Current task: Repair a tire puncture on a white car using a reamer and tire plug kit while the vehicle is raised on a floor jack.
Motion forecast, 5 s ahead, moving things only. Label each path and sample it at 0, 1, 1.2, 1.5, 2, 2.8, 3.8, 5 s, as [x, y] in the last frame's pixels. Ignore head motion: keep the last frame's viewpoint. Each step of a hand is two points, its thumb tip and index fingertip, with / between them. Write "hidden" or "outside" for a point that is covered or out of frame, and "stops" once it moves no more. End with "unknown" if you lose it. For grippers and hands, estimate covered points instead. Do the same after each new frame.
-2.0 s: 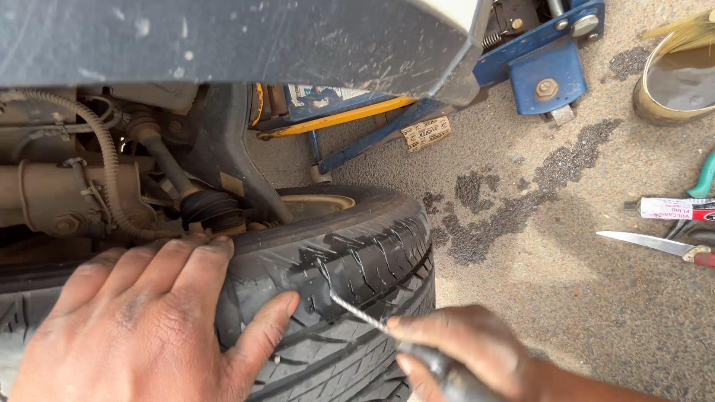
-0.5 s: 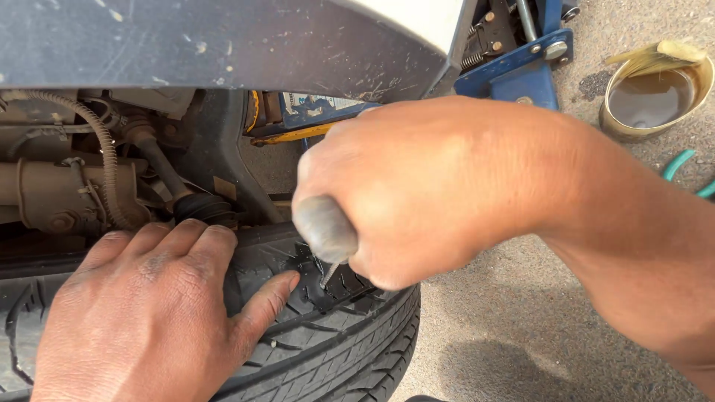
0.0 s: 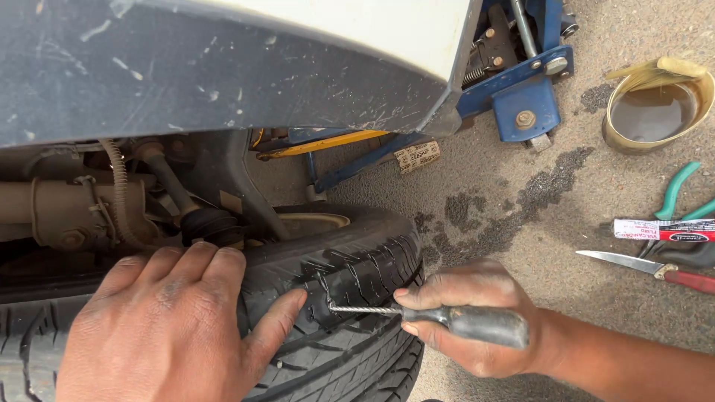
gray T-handle tire reamer: [436, 316] [390, 282] [411, 314] [424, 352] [412, 367] [382, 359] [364, 369] [418, 348]
left hand: [278, 311]/[212, 276] [284, 302]/[217, 278] [282, 307]/[216, 273] [276, 321]/[212, 280] [281, 315]/[215, 276] [287, 305]/[223, 272] [285, 297]/[218, 265] [287, 292]/[225, 267]
right hand: [410, 334]/[406, 305] [405, 309]/[385, 290] [409, 334]/[391, 306] [411, 365]/[396, 326] [392, 353]/[393, 334] [371, 398]/[370, 337] [360, 382]/[351, 341] [399, 391]/[385, 312]

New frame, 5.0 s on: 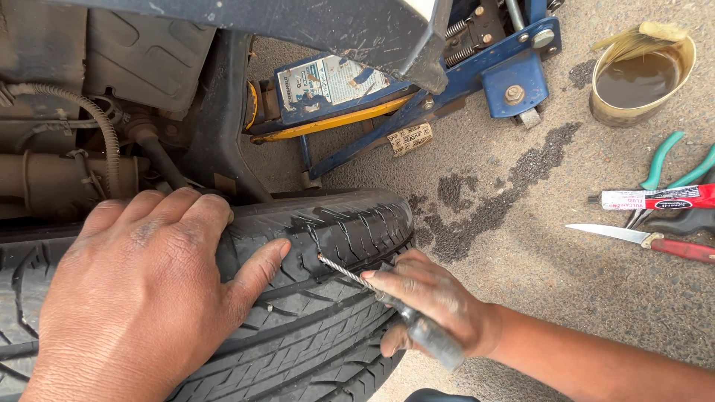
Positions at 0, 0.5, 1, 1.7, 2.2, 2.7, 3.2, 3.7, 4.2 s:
gray T-handle tire reamer: [404, 310] [418, 307] [400, 329] [406, 258] [388, 331] [376, 325] [353, 327] [344, 328] [406, 235]
left hand: [271, 250]/[210, 226] [265, 258]/[206, 236] [264, 258]/[203, 237] [280, 266]/[218, 249] [286, 261]/[222, 251] [292, 254]/[226, 234] [286, 257]/[220, 235] [285, 252]/[212, 243] [278, 251]/[203, 242]
right hand: [386, 354]/[371, 276] [392, 326]/[373, 285] [397, 340]/[366, 286] [400, 274]/[378, 266] [379, 334]/[364, 284] [347, 357]/[354, 281] [350, 359]/[346, 297] [364, 363]/[348, 296] [396, 214]/[387, 223]

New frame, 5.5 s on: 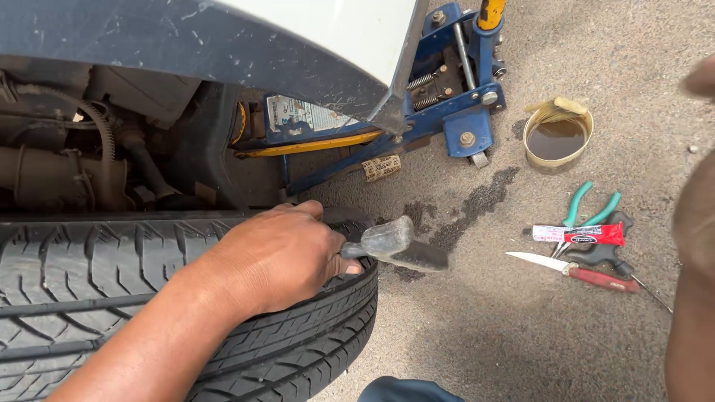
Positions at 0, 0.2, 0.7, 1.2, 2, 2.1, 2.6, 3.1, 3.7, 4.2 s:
gray T-handle tire reamer: [369, 247] [368, 251] [374, 268] [380, 246] [390, 270] [389, 270] [382, 267] [382, 277] [376, 290] [381, 286]
left hand: [357, 272]/[324, 268] [336, 272]/[317, 272] [339, 276]/[316, 273] [294, 222]/[256, 222] [289, 233]/[253, 224] [290, 234]/[251, 227] [300, 241]/[263, 241] [287, 229]/[276, 240] [297, 241]/[276, 248] [289, 232]/[283, 235]
right hand: [579, 263]/[517, 133] [371, 275]/[369, 191] [355, 315]/[348, 227] [371, 260]/[357, 250] [376, 284]/[363, 258] [376, 279]/[364, 255] [375, 279]/[349, 256] [373, 286]/[348, 261] [369, 290]/[339, 270] [369, 292]/[351, 283]

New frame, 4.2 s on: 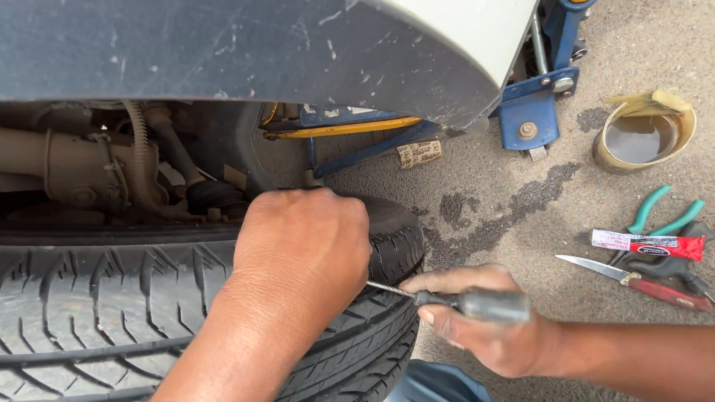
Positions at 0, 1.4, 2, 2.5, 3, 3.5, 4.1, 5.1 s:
gray T-handle tire reamer: [442, 300] [510, 322] [480, 320] [459, 259] [457, 283] [459, 325] [443, 281] [437, 311]
left hand: [346, 237]/[337, 241] [357, 279]/[323, 198] [331, 225]/[321, 222] [337, 224]/[320, 228] [343, 229]/[340, 222] [346, 239]/[334, 235] [341, 241]/[331, 249] [335, 228]/[313, 229]
right hand: [430, 308]/[404, 292] [485, 319]/[471, 282] [463, 336]/[444, 297] [450, 280]/[418, 258] [441, 302]/[422, 277] [479, 354]/[408, 287] [432, 301]/[409, 274] [443, 342]/[398, 298]

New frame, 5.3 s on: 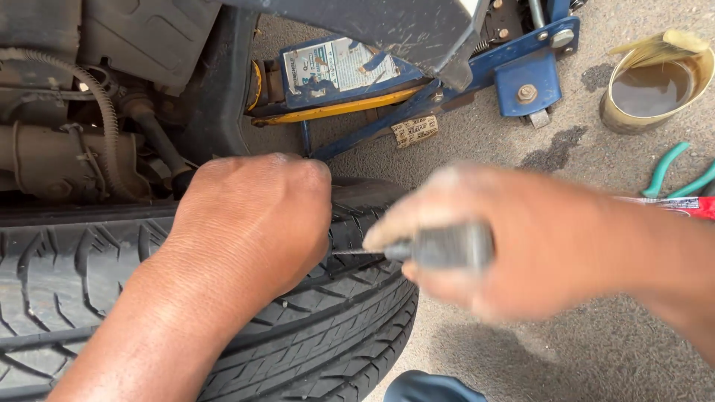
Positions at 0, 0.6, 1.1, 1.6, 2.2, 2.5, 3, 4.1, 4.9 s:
gray T-handle tire reamer: [408, 249] [376, 336] [375, 342] [363, 351] [435, 299] [407, 330] [435, 234] [367, 331] [347, 341]
left hand: [301, 208]/[297, 205] [319, 200]/[296, 201] [313, 201]/[291, 207] [319, 200]/[295, 199] [311, 197]/[291, 196] [312, 204]/[291, 204] [304, 202]/[292, 205] [316, 195]/[293, 195] [311, 196]/[291, 197]
right hand: [421, 284]/[373, 252] [374, 359]/[380, 276] [393, 366]/[376, 278] [364, 381]/[372, 305] [432, 321]/[399, 258] [410, 357]/[369, 281] [453, 268]/[384, 236] [350, 376]/[365, 261] [351, 362]/[347, 282]

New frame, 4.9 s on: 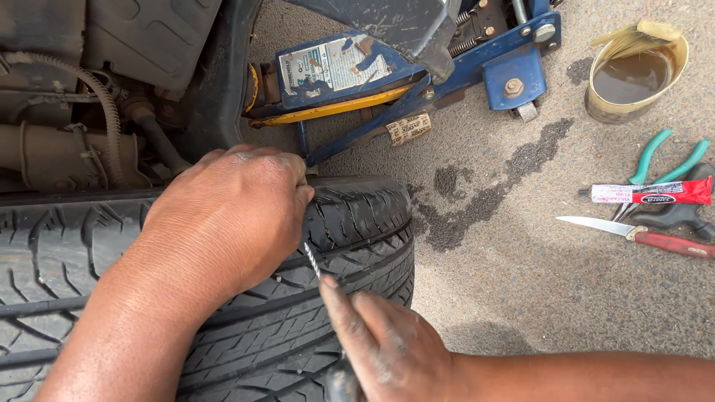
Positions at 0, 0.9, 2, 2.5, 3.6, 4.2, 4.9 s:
gray T-handle tire reamer: [340, 335] [391, 311] [375, 315] [414, 287] [365, 329] [414, 286] [367, 314]
right hand: [345, 356]/[338, 277] [405, 326]/[355, 259] [383, 347]/[356, 261] [429, 320]/[372, 246] [353, 367]/[367, 271] [420, 316]/[374, 251] [364, 342]/[357, 252]

